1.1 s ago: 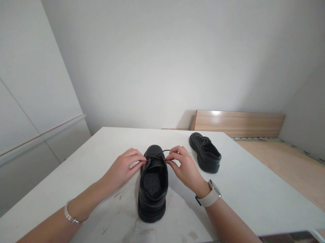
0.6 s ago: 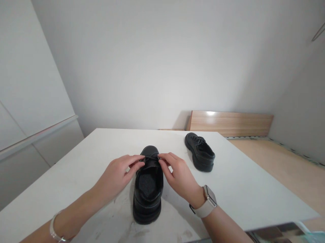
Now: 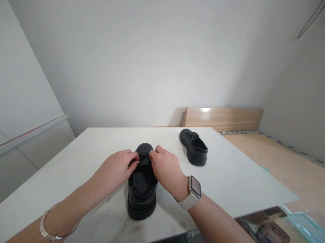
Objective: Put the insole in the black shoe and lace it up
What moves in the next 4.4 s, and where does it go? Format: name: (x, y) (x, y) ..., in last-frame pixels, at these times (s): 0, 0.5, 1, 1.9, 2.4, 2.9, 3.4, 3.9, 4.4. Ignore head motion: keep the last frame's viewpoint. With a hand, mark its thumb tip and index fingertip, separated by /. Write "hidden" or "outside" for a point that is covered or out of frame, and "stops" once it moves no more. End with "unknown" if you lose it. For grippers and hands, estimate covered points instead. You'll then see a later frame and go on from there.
black shoelace: (144, 157) (143, 143) (144, 144) (145, 159) stops
left hand: (138, 160)/(139, 164) (146, 123)/(145, 127) (145, 133)/(144, 133) (116, 149)/(118, 151) (131, 169)/(136, 170) (130, 173)/(135, 174) (133, 167)/(136, 168) (134, 165)/(140, 165) (139, 168)/(141, 161)
right hand: (154, 157)/(152, 161) (147, 129)/(143, 131) (145, 134)/(147, 131) (173, 144)/(174, 146) (161, 163)/(159, 164) (160, 164)/(157, 164) (158, 163)/(154, 163) (157, 161)/(153, 163) (154, 168)/(148, 159)

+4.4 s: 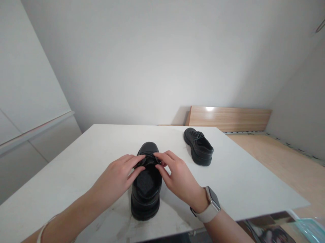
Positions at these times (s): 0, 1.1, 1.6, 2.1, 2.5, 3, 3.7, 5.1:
black leather shoe: (147, 182) (141, 189) stops
black shoelace: (150, 159) (144, 154) (148, 148) (147, 162) (150, 157) (147, 162) (152, 159) (150, 166)
left hand: (143, 166)/(146, 159) (147, 146)/(145, 146) (150, 150)/(150, 145) (150, 156)/(151, 160) (148, 158)/(151, 160) (142, 158)/(148, 158) (142, 154)/(140, 158) (145, 162)/(149, 166)
right hand: (158, 166)/(152, 157) (143, 147)/(143, 147) (145, 147)/(148, 146) (147, 151)/(140, 152) (154, 147)/(151, 155) (147, 155)/(142, 157) (162, 160)/(162, 159) (151, 159)/(144, 162)

